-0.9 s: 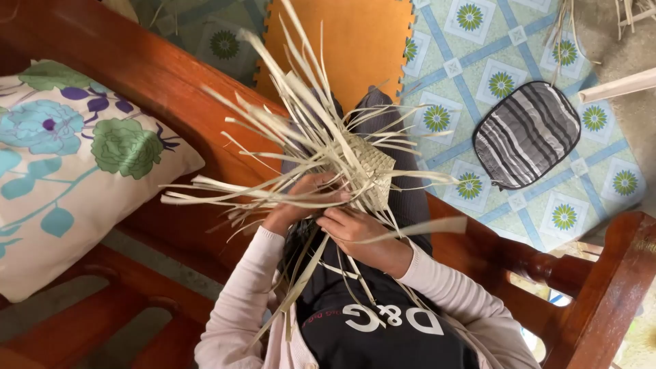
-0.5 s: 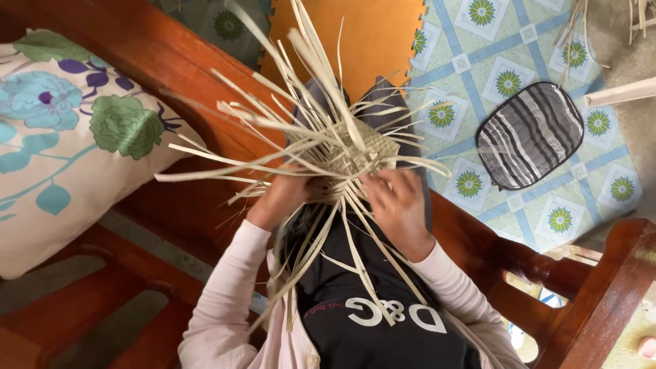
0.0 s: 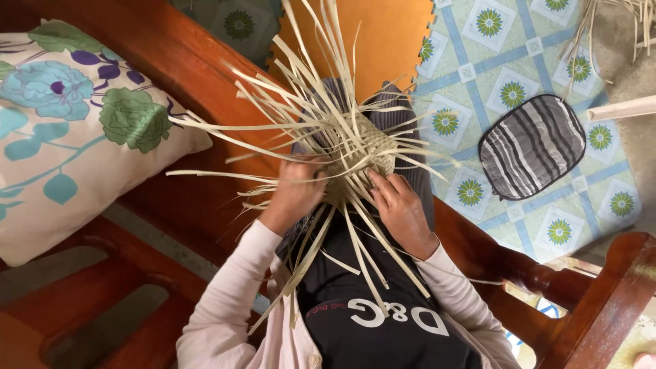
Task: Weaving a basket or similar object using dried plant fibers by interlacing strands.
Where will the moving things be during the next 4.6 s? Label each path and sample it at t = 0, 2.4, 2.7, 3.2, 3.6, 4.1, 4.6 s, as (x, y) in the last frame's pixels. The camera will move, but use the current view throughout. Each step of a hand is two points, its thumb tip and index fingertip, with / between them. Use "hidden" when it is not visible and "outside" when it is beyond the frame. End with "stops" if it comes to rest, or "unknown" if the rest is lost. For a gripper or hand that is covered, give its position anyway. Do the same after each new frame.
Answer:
partly woven straw basket: (356, 156) (374, 169) (370, 165) (368, 164) stops
left hand: (327, 174)/(329, 169) (355, 191)/(378, 181) (379, 184)/(376, 171) (378, 185)/(376, 189) (385, 189)/(399, 179) (381, 176)/(366, 154) (362, 182)/(354, 147)
right hand: (370, 190)/(366, 171) (454, 112)/(453, 109) (390, 168)/(388, 158) (382, 171)/(378, 158) (376, 125)/(375, 122) (419, 147)/(420, 136) (383, 189)/(381, 169)

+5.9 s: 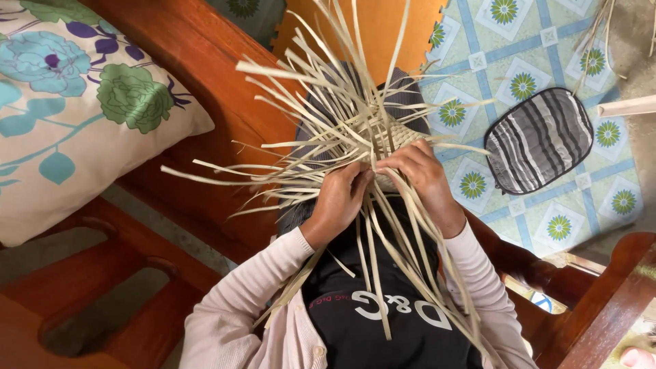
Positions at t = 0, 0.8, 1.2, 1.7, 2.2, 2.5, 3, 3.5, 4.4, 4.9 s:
left hand: (373, 173)/(374, 171) (374, 173)/(377, 167) (375, 168)/(373, 164) (380, 171)/(379, 165) (388, 168)/(377, 169) (383, 164)/(377, 157) (386, 158)/(379, 172) (388, 157)/(371, 185) (393, 167)/(385, 168) (386, 166)/(377, 169)
right hand: (377, 170)/(375, 166) (377, 168)/(374, 163) (382, 178)/(386, 176) (382, 163)/(393, 152) (398, 166)/(393, 163) (389, 153)/(405, 159) (400, 177)/(395, 169) (406, 175)/(401, 165) (396, 180)/(398, 182) (391, 157)/(392, 158)

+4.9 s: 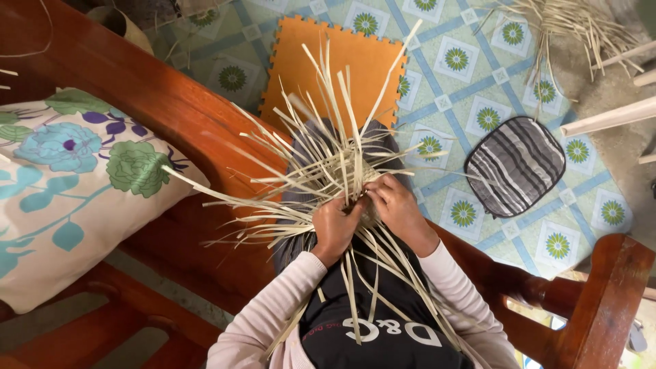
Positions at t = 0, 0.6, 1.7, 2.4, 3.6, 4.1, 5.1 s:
left hand: (363, 199)/(356, 204) (363, 200)/(360, 188) (356, 190)/(353, 213) (360, 219)/(362, 191) (346, 205)/(343, 205) (347, 208)/(347, 204) (354, 210)/(355, 207)
right hand: (364, 191)/(365, 192) (372, 193)/(374, 189) (353, 225)/(365, 190) (356, 218)/(359, 189) (388, 213)/(375, 183) (366, 215)/(354, 211) (353, 201)/(354, 198)

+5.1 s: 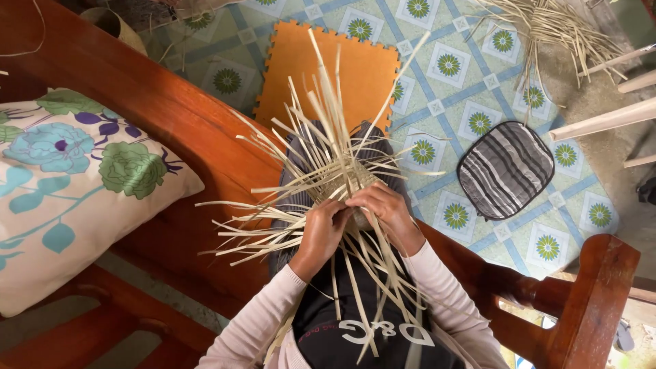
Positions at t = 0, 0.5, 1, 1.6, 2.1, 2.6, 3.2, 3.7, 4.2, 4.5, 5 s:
partly woven straw basket: (348, 188) (349, 187) (354, 195) (353, 190) (352, 189) (351, 188) (353, 191) (352, 188) (356, 187) (359, 177) (406, 194)
left hand: (350, 211)/(351, 208) (350, 204)/(351, 206) (355, 210)/(352, 211) (360, 208)/(351, 214) (356, 202)/(352, 206) (363, 206)/(361, 209) (361, 206)/(360, 210) (364, 204)/(351, 217) (362, 201)/(349, 219) (360, 199)/(352, 206) (388, 195)/(375, 200)
right hand: (349, 202)/(350, 199) (358, 224)/(354, 215) (357, 203)/(367, 202) (365, 202)/(360, 198) (370, 212)/(368, 210) (372, 199)/(367, 200) (374, 211)/(374, 203) (375, 221)/(371, 201) (369, 198)/(366, 196) (372, 196)/(375, 195) (415, 290)/(420, 287)

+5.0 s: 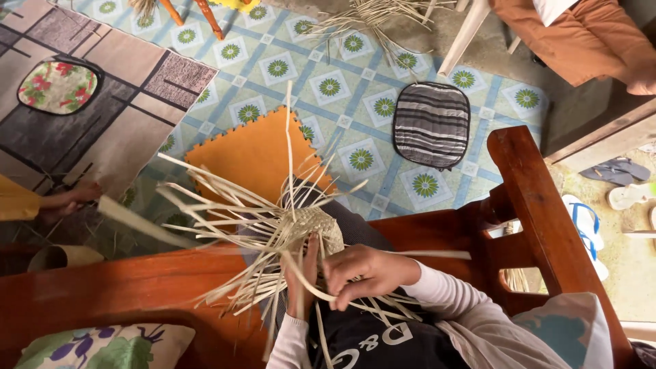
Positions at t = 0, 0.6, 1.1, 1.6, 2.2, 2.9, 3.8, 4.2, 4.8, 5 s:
partly woven straw basket: (311, 231) (327, 221) (330, 223) (310, 227) (307, 226) (305, 237) (308, 238) stops
left hand: (314, 234)/(313, 243) (335, 232)/(330, 236) (317, 225)/(318, 227) (331, 281)/(321, 303) (310, 247)/(309, 249) (313, 254)/(315, 252) (317, 257)/(320, 250) (314, 257)/(314, 248) (325, 251)/(326, 253) (324, 255)/(324, 254)
right hand: (334, 310)/(337, 305) (327, 258)/(335, 214) (342, 254)/(332, 221) (328, 251)/(317, 224) (323, 257)/(307, 237) (324, 247)/(316, 238) (321, 266)/(318, 266) (310, 245)/(313, 243) (324, 251)/(317, 254) (315, 246)/(316, 241)

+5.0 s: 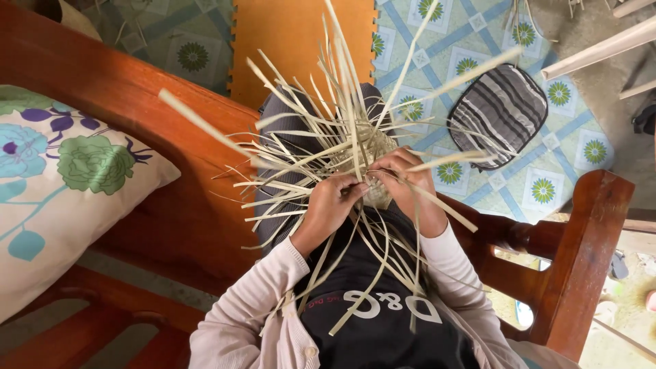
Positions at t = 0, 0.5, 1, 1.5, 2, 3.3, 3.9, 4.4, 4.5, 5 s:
left hand: (367, 188)/(364, 186) (365, 187)/(363, 186) (368, 187)/(365, 181) (367, 181)/(363, 185) (379, 175)/(372, 189) (370, 162)/(362, 188) (372, 162)/(362, 187) (374, 165)/(354, 197) (375, 168)/(353, 200) (369, 173)/(365, 171)
right hand: (366, 174)/(370, 170) (368, 181)/(370, 182) (367, 175)/(369, 172) (376, 194)/(375, 195) (388, 195)/(380, 199) (379, 189)/(368, 179) (389, 210)/(379, 209) (377, 177)/(379, 163) (376, 179)/(378, 161) (372, 176)/(371, 157)

